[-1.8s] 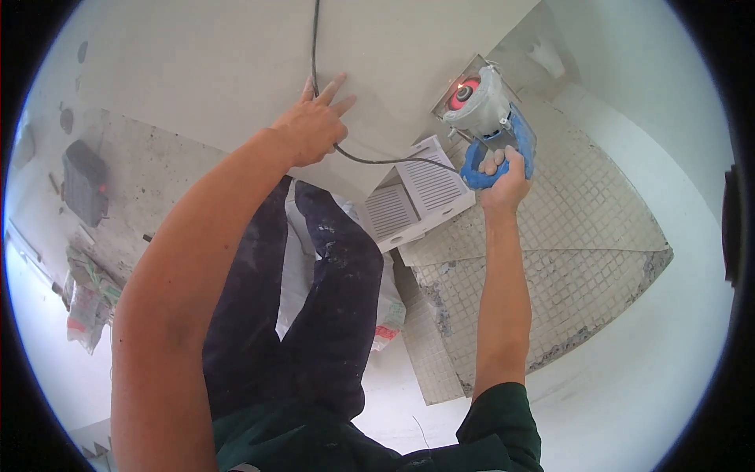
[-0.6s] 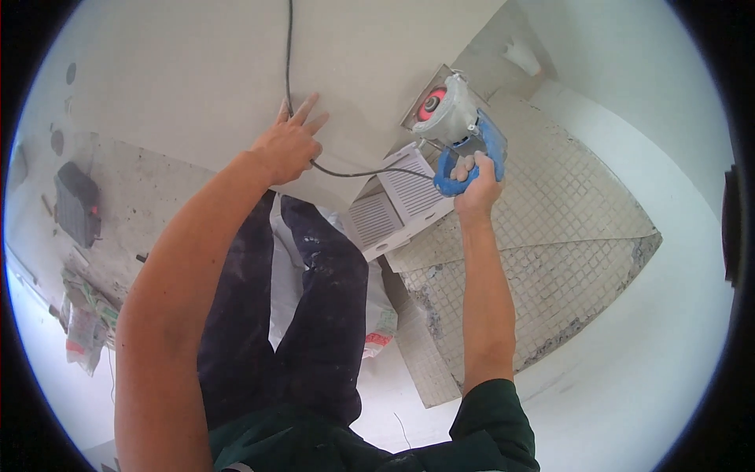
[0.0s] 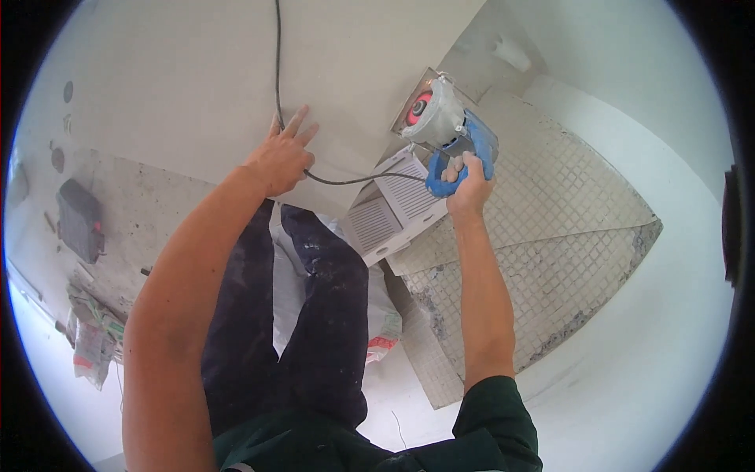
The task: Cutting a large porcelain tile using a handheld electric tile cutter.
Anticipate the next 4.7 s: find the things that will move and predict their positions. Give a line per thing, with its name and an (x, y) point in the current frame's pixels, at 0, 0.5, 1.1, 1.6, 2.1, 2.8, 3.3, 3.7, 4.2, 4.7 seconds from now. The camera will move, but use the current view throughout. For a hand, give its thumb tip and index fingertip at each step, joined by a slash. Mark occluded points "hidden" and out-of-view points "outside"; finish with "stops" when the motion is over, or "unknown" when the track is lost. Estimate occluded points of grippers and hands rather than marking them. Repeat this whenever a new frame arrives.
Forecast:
blue and grey electric tile cutter: (447, 127) (445, 129) (445, 131) (441, 132) (437, 130) (437, 134) (438, 138) (436, 140) (435, 143) (434, 146)
black power cord: (281, 124) (278, 125) (275, 127) (268, 139) (273, 171) (273, 168) (277, 166) stops
right hand: (466, 154)/(465, 158) (465, 155)/(464, 159) (464, 157)/(464, 159) (464, 159)/(461, 160) (465, 155)/(462, 160) (466, 161)/(464, 164) (466, 163)/(463, 167) (464, 165)/(461, 168) stops

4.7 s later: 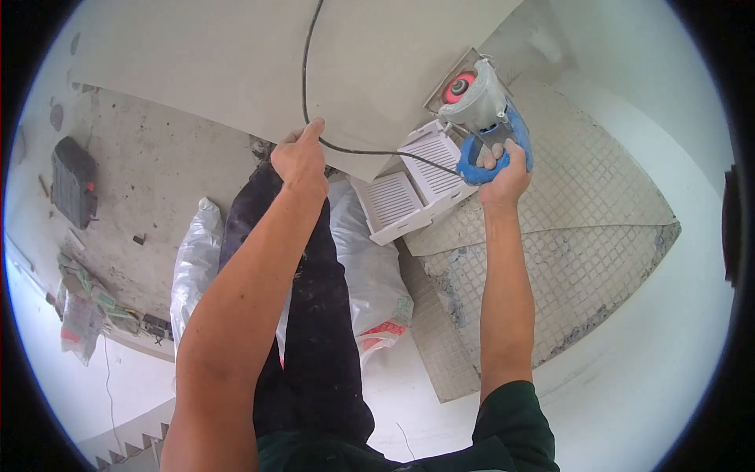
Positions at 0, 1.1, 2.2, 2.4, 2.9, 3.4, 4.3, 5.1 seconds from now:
blue and grey electric tile cutter: (480, 112) (477, 113) (473, 116) (472, 116) (471, 119) (469, 121) stops
right hand: (508, 140)/(505, 142) (503, 140)/(500, 144) (499, 145)/(496, 147) (499, 146)/(495, 148) (496, 149)/(493, 149) (495, 151)/(493, 152) (493, 155)/(491, 155) (492, 158)/(490, 157)

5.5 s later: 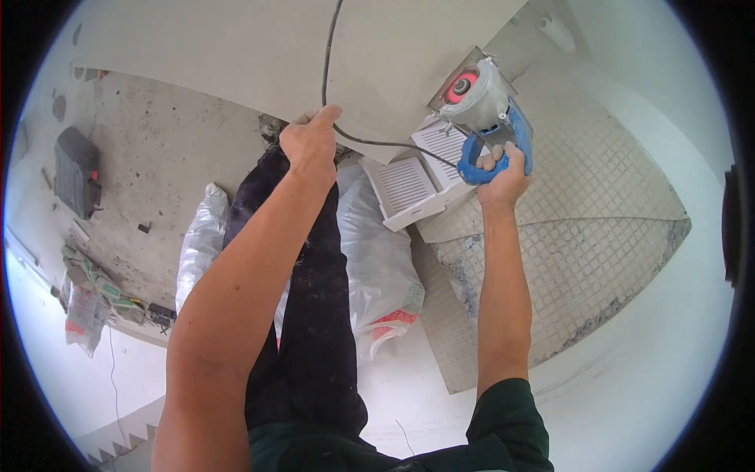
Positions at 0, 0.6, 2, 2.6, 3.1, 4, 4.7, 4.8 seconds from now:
blue and grey electric tile cutter: (483, 111) (480, 114) (474, 120) (473, 122) (471, 125) (465, 129) stops
right hand: (508, 145)/(506, 145) (506, 148)/(504, 147) (499, 154)/(498, 155) (497, 157)/(494, 160) (495, 160)/(492, 163) (489, 163)/(487, 164) (487, 169)/(485, 170) (487, 169)/(485, 170)

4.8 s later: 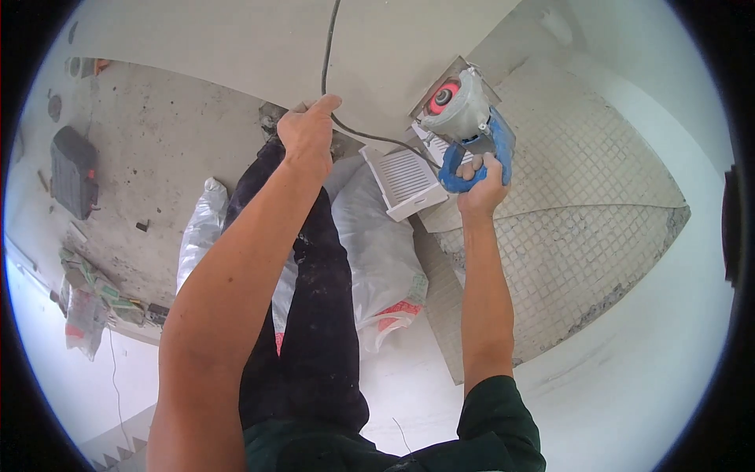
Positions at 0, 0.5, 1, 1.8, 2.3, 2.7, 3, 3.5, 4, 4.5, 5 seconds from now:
blue and grey electric tile cutter: (464, 120) (460, 122) (459, 124) (456, 126) (454, 127) (453, 128) (453, 128) (452, 130) stops
black power cord: (323, 92) (322, 93) (324, 92) (335, 92) (347, 93) (348, 93) (346, 94) stops
left hand: (339, 97)/(330, 104) (336, 99)/(328, 104) (339, 96)/(328, 104) (348, 97)/(344, 110) (362, 97)/(356, 112) (366, 97)/(358, 111) (363, 98)/(356, 112) stops
right hand: (487, 156)/(485, 157) (485, 157)/(482, 158) (483, 160)/(481, 161) (481, 162)/(478, 163) (477, 164)/(475, 165) (477, 165)/(475, 164) (476, 164)/(474, 164) (475, 166)/(474, 167) (473, 167)/(471, 172) stops

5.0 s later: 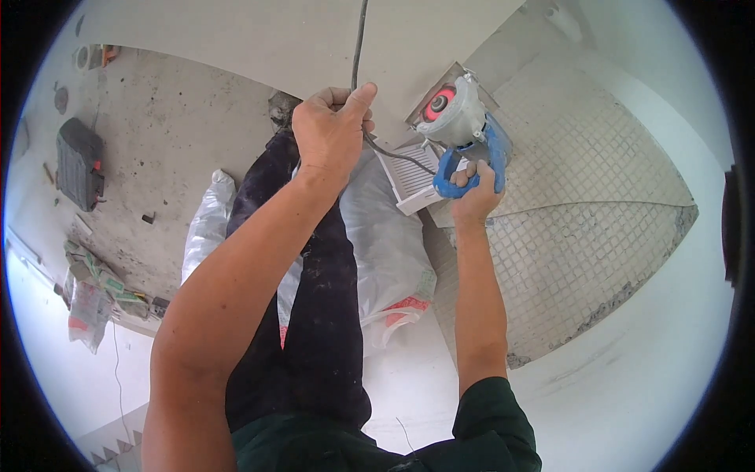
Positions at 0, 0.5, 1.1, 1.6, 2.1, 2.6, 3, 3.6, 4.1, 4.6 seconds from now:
blue and grey electric tile cutter: (459, 125) (458, 126) (454, 129) (452, 131) (451, 131) (449, 133) (447, 135) (445, 138) stops
black power cord: (353, 85) (351, 85) (352, 85) (350, 87) (348, 85) (347, 86) (345, 86) (344, 87) (340, 88) (344, 112)
right hand: (480, 163)/(480, 166) (477, 165)/(477, 169) (474, 168)/(474, 171) (473, 170)/(472, 171) (470, 170)/(470, 173) (469, 172)/(468, 176) (466, 174)/(466, 177) (464, 176)/(465, 179) (461, 178)/(461, 181) (459, 181)/(460, 183)

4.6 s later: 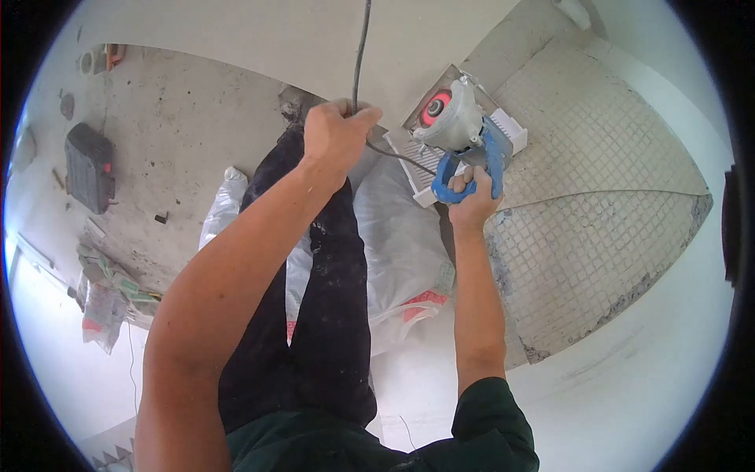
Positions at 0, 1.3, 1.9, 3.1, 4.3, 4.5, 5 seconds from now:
blue and grey electric tile cutter: (457, 129) (449, 134) (447, 135) (441, 139) (436, 144) stops
black power cord: (355, 100) (332, 99) stops
left hand: (375, 108)/(370, 113) (352, 113)/(351, 113) (353, 111)/(351, 111) (350, 113)/(350, 111) (347, 110)/(345, 111) stops
right hand: (476, 169)/(477, 172) (471, 174)/(468, 177) (467, 174)/(467, 179) (461, 180)/(460, 184) (453, 186)/(453, 189) stops

